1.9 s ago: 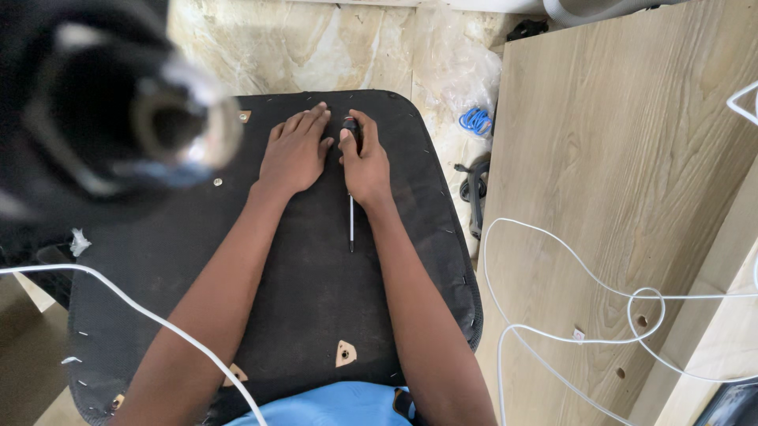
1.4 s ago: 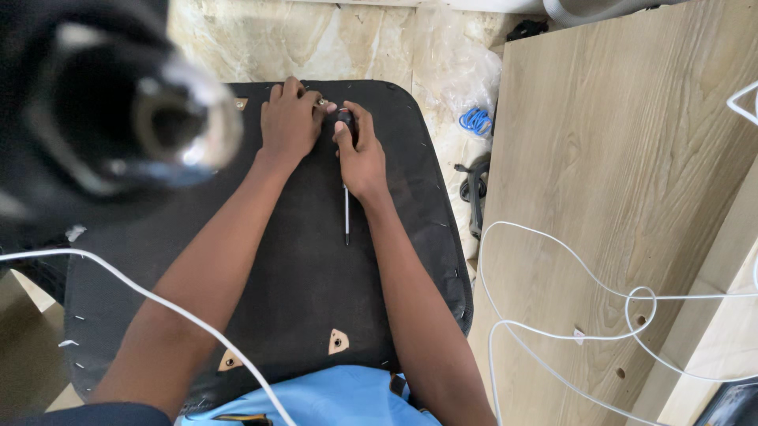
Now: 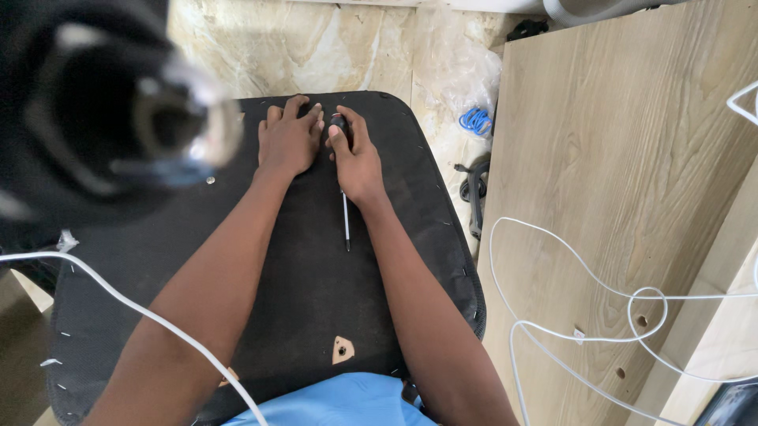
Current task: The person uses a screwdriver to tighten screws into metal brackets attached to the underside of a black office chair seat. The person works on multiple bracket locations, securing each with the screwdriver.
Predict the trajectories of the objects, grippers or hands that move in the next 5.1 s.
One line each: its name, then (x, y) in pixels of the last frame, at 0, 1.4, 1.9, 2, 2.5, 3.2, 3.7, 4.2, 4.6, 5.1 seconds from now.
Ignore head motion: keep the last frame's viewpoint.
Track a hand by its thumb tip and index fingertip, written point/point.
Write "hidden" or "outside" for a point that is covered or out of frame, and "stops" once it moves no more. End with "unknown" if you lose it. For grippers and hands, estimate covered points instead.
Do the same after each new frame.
red and black screwdriver: (342, 180) (337, 162) (333, 160) (329, 167) (318, 189) (362, 174) (374, 194) (399, 190) (342, 173) (334, 137)
black office chair seat: (272, 251) (269, 224) (264, 201) (259, 206) (249, 223) (274, 212) (282, 229) (274, 234) (271, 235) (260, 226)
small silver screw: hidden hidden hidden hidden (278, 97) (322, 94) hidden hidden hidden hidden
left hand: (319, 127)/(319, 109) (318, 86)/(308, 80) (301, 79)/(305, 76) (292, 86)/(300, 82) (283, 106)/(270, 96) (328, 101)/(321, 89) (324, 130)/(340, 113) (324, 128)/(330, 117) (315, 123)/(326, 109) (307, 113)/(310, 102)
right hand: (332, 128)/(339, 108) (330, 117)/(340, 95) (326, 121)/(340, 96) (323, 131)/(334, 106) (308, 159)/(326, 131) (376, 145)/(402, 122) (392, 189)/(435, 168) (388, 198)/(465, 211) (308, 170)/(347, 175) (309, 138)/(346, 137)

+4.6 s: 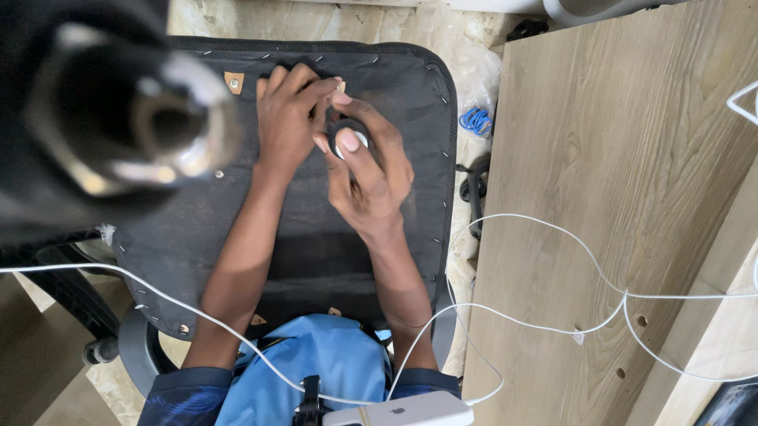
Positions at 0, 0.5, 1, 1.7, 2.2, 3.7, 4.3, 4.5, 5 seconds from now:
red and black screwdriver: (345, 133) (338, 97) (356, 102) (335, 90) (322, 89) (320, 92) (321, 93) (323, 96) (326, 101)
left hand: (329, 95)/(340, 80) (321, 85)/(324, 73) (324, 83)/(319, 72) (319, 86)/(318, 72) (313, 88)/(318, 67) (313, 88)/(313, 69) (317, 91)/(317, 69) stops
right hand: (315, 132)/(346, 129) (316, 101)/(346, 93) (337, 103)/(375, 102) (324, 103)/(337, 89) (311, 100)/(318, 88) (312, 100)/(322, 94) (312, 104)/(321, 98) (306, 108)/(321, 97) (316, 102)/(326, 101)

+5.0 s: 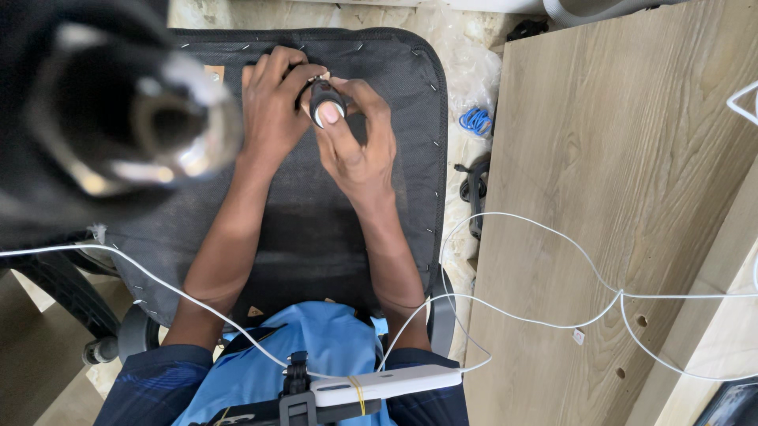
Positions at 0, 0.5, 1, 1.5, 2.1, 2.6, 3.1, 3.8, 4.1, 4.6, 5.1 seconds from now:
red and black screwdriver: (326, 101) (318, 99) (335, 98) (318, 103) (319, 106) (406, 100) (404, 122) (391, 104) (381, 146) (362, 140) (355, 130)
black office chair seat: (268, 186) (268, 186) (268, 186) (268, 186) (268, 186) (264, 188) (270, 203) (267, 207) (264, 207) (263, 204) (262, 199)
small silver screw: hidden hidden hidden (319, 76) (320, 75) (320, 87) (320, 99) (316, 99) (316, 99) (315, 98) (301, 92)
left hand: (318, 91)/(320, 72) (317, 93)/(321, 73) (316, 91)/(319, 73) (314, 86)/(312, 68) (314, 91)/(312, 59) (312, 82)/(314, 75) (329, 111)/(321, 94) (318, 109)/(313, 102) (304, 119)/(313, 104) (317, 104)/(309, 99) (315, 97)/(301, 91)
right hand: (316, 103)/(326, 99) (315, 108)/(313, 100) (323, 106)/(336, 104) (310, 109)/(315, 102) (312, 108)/(313, 106) (432, 94)/(493, 81) (427, 118)/(483, 104) (397, 104)/(477, 84) (388, 147)/(469, 121) (373, 131)/(426, 103) (362, 120)/(412, 89)

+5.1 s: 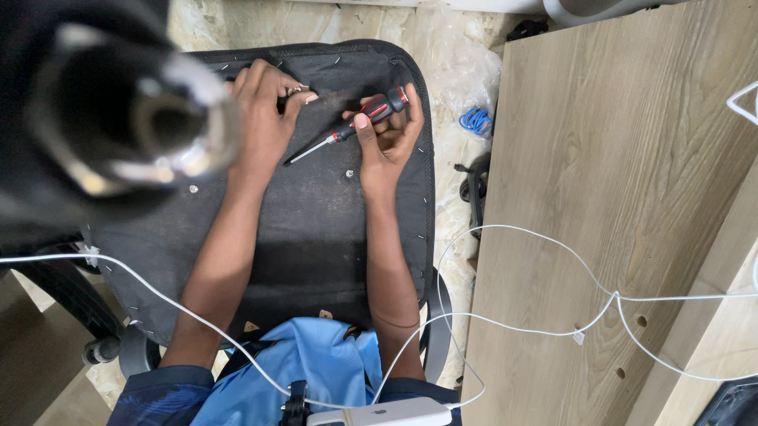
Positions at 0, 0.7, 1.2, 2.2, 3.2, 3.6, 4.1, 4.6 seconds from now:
red and black screwdriver: (351, 128) (350, 129) (361, 131) (386, 152) (391, 185) (405, 215) (448, 209) (443, 149)
black office chair seat: (256, 200) (253, 200) (256, 200) (266, 201) (279, 204) (279, 204) (280, 205) (274, 197)
left hand: (310, 94)/(295, 89) (304, 96)/(285, 88) (313, 95)/(295, 89) (314, 105)/(318, 95) (304, 181)/(307, 176) (246, 200)/(255, 198) (178, 182)/(174, 175) (201, 140)/(187, 132)
right hand: (358, 118)/(409, 85) (358, 120)/(410, 90) (373, 120)/(425, 89) (411, 126)/(442, 95) (416, 169)/(449, 138) (422, 196)/(446, 169) (433, 196)/(466, 181) (414, 148)/(455, 126)

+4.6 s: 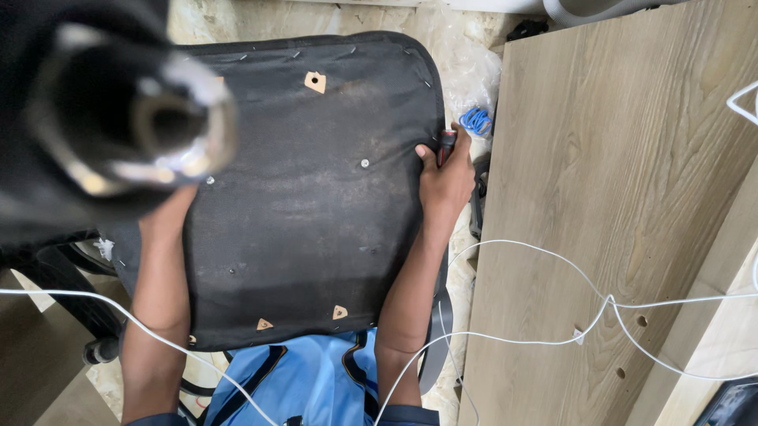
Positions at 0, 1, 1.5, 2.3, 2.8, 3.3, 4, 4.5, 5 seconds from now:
red and black screwdriver: (447, 147) (455, 214) (446, 144) (365, 133) (375, 156) (377, 168) (307, 204) (298, 207) (298, 207)
black office chair seat: (275, 196) (283, 182) (275, 181) (258, 189) (256, 193) (251, 182) stops
left hand: (201, 137)/(186, 129) (168, 60)/(144, 37) (142, 104)/(120, 83) (220, 189)/(203, 184) (308, 106)/(308, 91) (293, 121)/(298, 110) (286, 142)/(291, 134) (286, 142)/(300, 134) (289, 140)/(295, 147)
right hand: (418, 146)/(460, 123) (432, 206)/(472, 196) (415, 144)/(466, 120) (332, 114)/(338, 79) (350, 139)/(361, 107) (356, 154)/(363, 120) (311, 180)/(310, 161) (291, 177)/(305, 154) (293, 163)/(296, 154)

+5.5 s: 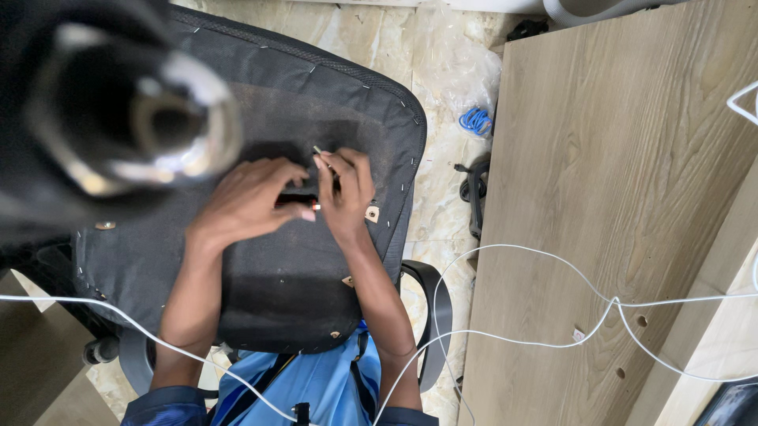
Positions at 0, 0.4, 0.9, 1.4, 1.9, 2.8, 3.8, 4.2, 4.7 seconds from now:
red and black screwdriver: (303, 205) (296, 204) (283, 147) (260, 161) (263, 159) (269, 151) (268, 147) (270, 146) (261, 160)
small silver screw: (317, 150) (356, 168) (358, 125) (354, 131) hidden hidden hidden hidden (327, 147)
left hand: (305, 209)/(299, 175) (303, 203)/(295, 193) (279, 133)/(286, 134) (258, 137)/(267, 153) (261, 140)/(271, 153) (265, 130)/(274, 140) (263, 124)/(273, 133) (266, 124)/(276, 134) (252, 144)/(265, 150)
right hand: (317, 158)/(325, 153) (351, 170)/(355, 176) (352, 127)/(356, 114) (350, 131)/(351, 119) (323, 150)/(323, 140) (326, 148)/(324, 132) (317, 135)/(321, 125) (325, 142)/(322, 125) (322, 148)/(328, 135)

